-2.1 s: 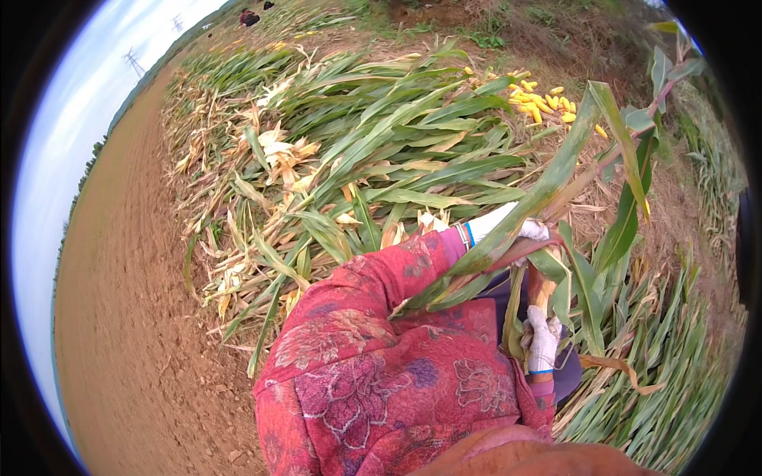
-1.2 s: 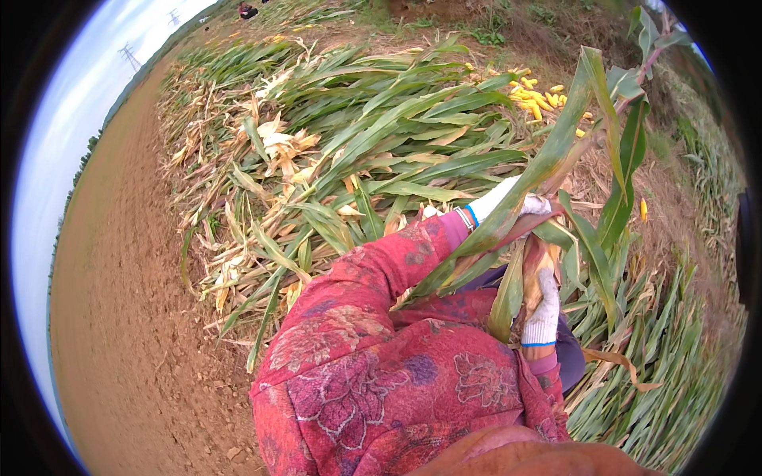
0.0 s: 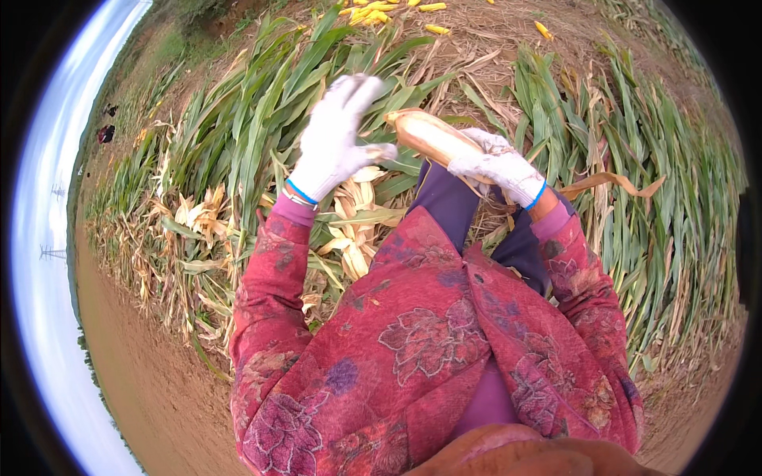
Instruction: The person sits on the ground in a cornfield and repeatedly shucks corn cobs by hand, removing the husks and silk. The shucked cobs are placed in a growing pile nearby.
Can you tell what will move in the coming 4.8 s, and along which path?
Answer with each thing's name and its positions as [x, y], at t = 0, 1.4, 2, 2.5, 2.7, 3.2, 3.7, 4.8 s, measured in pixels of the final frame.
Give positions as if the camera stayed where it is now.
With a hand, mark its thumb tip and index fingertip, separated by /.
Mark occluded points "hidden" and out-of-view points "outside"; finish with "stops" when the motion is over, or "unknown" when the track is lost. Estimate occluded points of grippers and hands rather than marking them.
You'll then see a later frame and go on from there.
ear of corn: [435, 138] [473, 141] [433, 134] [459, 146] [463, 156] [471, 167] [474, 191] [451, 206]
left hand: [393, 141]/[378, 81] [456, 152]/[467, 152] [419, 132]/[434, 134] [443, 147]/[453, 146] [445, 156]/[456, 154] [454, 167]/[462, 166] [460, 186]/[470, 178] [454, 204]/[465, 187]
right hand: [454, 166]/[449, 140] [468, 197]/[483, 190] [451, 199]/[450, 201] [507, 144]/[502, 135] [493, 120]/[483, 114] [497, 122]/[484, 126] [494, 143]/[492, 143] [513, 120]/[510, 123]

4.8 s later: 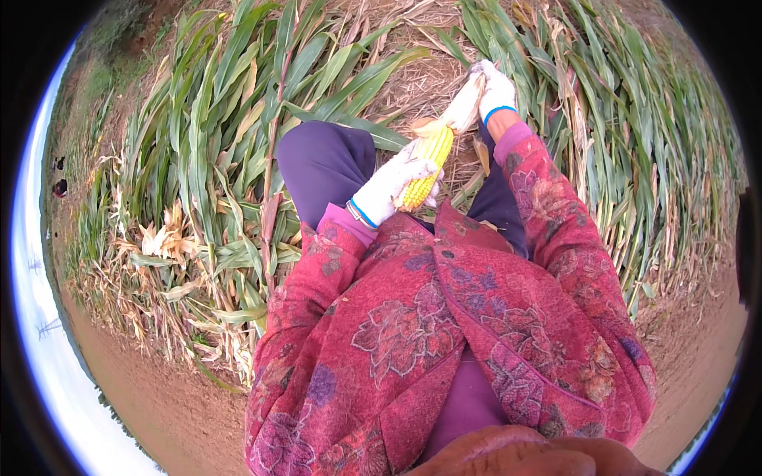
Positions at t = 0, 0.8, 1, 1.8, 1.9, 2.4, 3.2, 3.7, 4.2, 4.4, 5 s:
ear of corn: [425, 167] [412, 142] [414, 143] [420, 151] [419, 150] [416, 150] [424, 152] [434, 152] [438, 166] [435, 172] [430, 146]
left hand: [431, 167]/[438, 145] [402, 125]/[417, 122] [404, 123]/[413, 116] [424, 143]/[414, 124] [415, 137]/[411, 124] [413, 132]/[416, 124] [428, 137]/[424, 126] [446, 154]/[422, 128] [444, 156]/[435, 124] [443, 154]/[435, 125] [422, 122]/[428, 117]
right hand: [478, 60]/[475, 64] [459, 152]/[449, 153] [432, 169]/[437, 161] [500, 105]/[484, 98] [473, 134]/[462, 130] [412, 176]/[424, 177] [456, 159]/[451, 160] [445, 104]/[436, 98] [429, 122]/[433, 109] [424, 124]/[427, 113] [419, 177]/[443, 135]

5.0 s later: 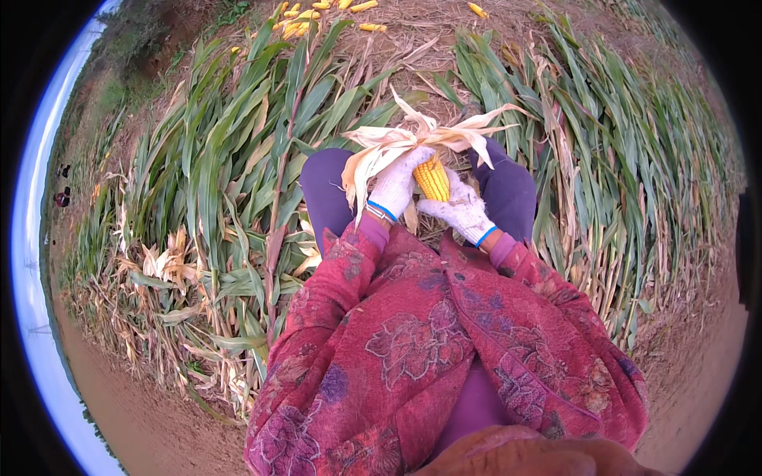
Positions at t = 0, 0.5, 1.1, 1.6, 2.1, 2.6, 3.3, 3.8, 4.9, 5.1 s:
ear of corn: [431, 178] [437, 187] [435, 168] [431, 172] [452, 194] hidden hidden hidden hidden hidden
bunch of pale corn husks: [399, 143] [406, 123] [395, 109] [388, 104] [269, 115] [275, 238] hidden hidden hidden hidden
ear of corn in tan husk: hidden hidden hidden hidden hidden hidden [483, 204] [462, 195] hidden hidden
left hand: [424, 156]/[429, 152] [416, 139]/[426, 133] [396, 122]/[406, 106] [379, 109]/[394, 116] [265, 119]/[269, 102] [287, 251]/[277, 241] [284, 274]/[286, 274] [287, 281]/[289, 281] [288, 241]/[292, 234] [297, 236]/[295, 231]
right hand: [421, 206]/[442, 169] [435, 219]/[449, 188] [438, 190]/[430, 152] [424, 204]/[423, 176] [443, 208]/[444, 196] outside [504, 223]/[503, 223] [465, 197]/[472, 188] [500, 228]/[505, 221] [492, 209]/[496, 205]

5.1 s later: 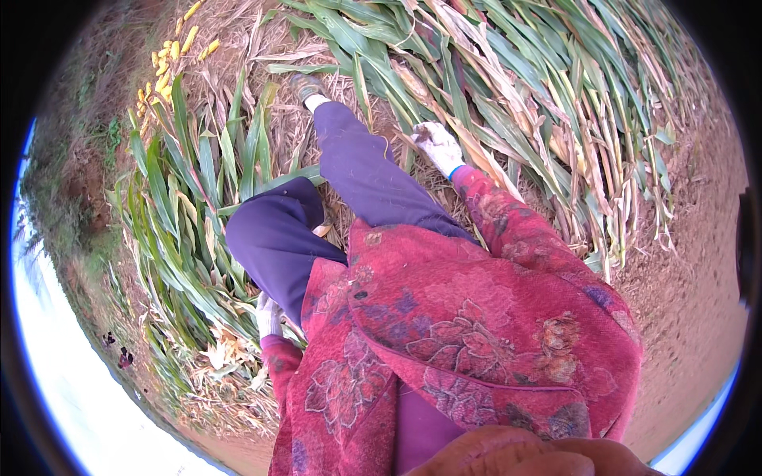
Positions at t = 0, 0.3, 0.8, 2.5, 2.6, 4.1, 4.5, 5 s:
ear of corn: hidden [460, 157] [450, 170] [355, 189] [349, 182] [292, 174] [290, 198] [290, 206]
left hand: [271, 292]/[270, 285] [261, 286]/[261, 279] [215, 237]/[212, 226] [360, 229]/[320, 174] [356, 225]/[316, 174] [317, 197]/[298, 179] [270, 180]/[276, 160] [254, 175]/[272, 155]
right hand: [415, 139]/[418, 130] [493, 132]/[489, 132] [452, 164]/[460, 156] [374, 185]/[353, 144] [368, 166]/[351, 131] [296, 208]/[303, 190] [273, 188]/[273, 182] [268, 203]/[267, 194]

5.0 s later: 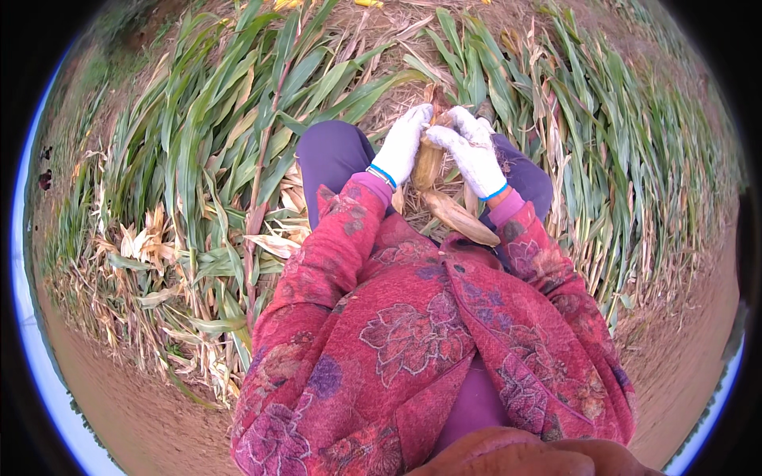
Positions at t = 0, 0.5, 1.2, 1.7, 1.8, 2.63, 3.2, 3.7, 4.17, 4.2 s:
ear of corn: [430, 152] [429, 157] [427, 196] [375, 123] [390, 122] [424, 146] [418, 179] [420, 197] [412, 198] [411, 199]
left hand: [426, 109]/[440, 112] [423, 98]/[432, 108] [431, 123]/[448, 134] [342, 64]/[361, 76] [347, 59]/[367, 72] [369, 94]/[390, 101] [424, 151]/[432, 164] [431, 184]/[437, 193] [422, 190]/[425, 188] [421, 189]/[424, 187]
right hand: [434, 133]/[434, 129] [422, 151]/[423, 142] [435, 157]/[432, 145] [421, 191]/[423, 186] [448, 190]/[447, 184] [417, 200]/[417, 163] [450, 190]/[449, 159] [440, 181]/[441, 172] [432, 187]/[427, 164] [431, 190]/[425, 163]

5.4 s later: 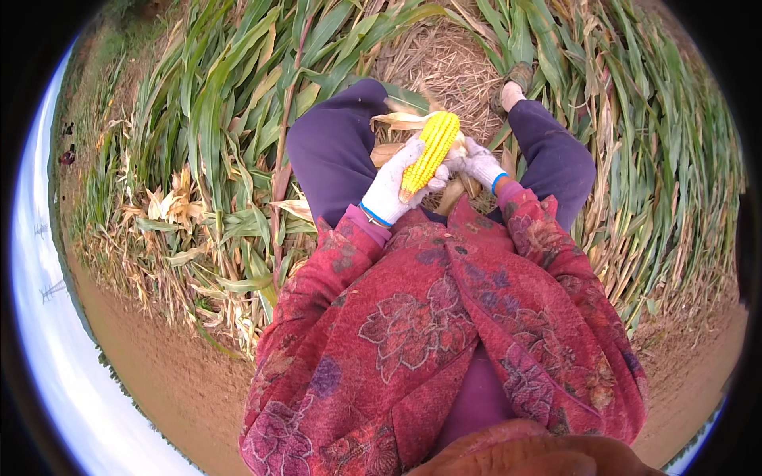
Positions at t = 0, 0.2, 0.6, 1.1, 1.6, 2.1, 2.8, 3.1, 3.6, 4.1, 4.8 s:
ear of corn: [430, 152] [430, 153] [450, 156] [448, 155] [446, 145] hidden hidden hidden hidden hidden hidden
bunch of tan corn husks: [450, 190] [476, 195] [476, 195] [476, 195] [476, 195] [476, 195] [476, 195] hidden hidden hidden hidden
pale husk leaf: [399, 120] [386, 119] [467, 89] [534, 53] hidden hidden hidden hidden hidden hidden hidden
small ear of corn in husk: hidden hidden hidden hidden hidden hidden [504, 169] [432, 132] stops
ear of corn in pale husk: hidden hidden hidden hidden hidden hidden [538, 131] [538, 131] [542, 158] [545, 187] [512, 203]
left hand: [414, 141]/[441, 134] [433, 157]/[432, 129] [456, 182]/[439, 139] [445, 149]/[454, 144] [433, 147]/[424, 132] [413, 145]/[420, 137] [410, 155]/[414, 152] [417, 156]/[421, 154] [420, 155]/[424, 156] [437, 154]/[440, 154] [453, 145]/[454, 140]
right hand: [448, 159]/[456, 139] [456, 142]/[455, 127] [462, 114]/[457, 115] [508, 71]/[496, 72] [448, 152]/[441, 152] outside [496, 183]/[505, 184] [501, 154]/[506, 155] [519, 112]/[532, 114] [561, 197]/[561, 196] [516, 203]/[517, 197]

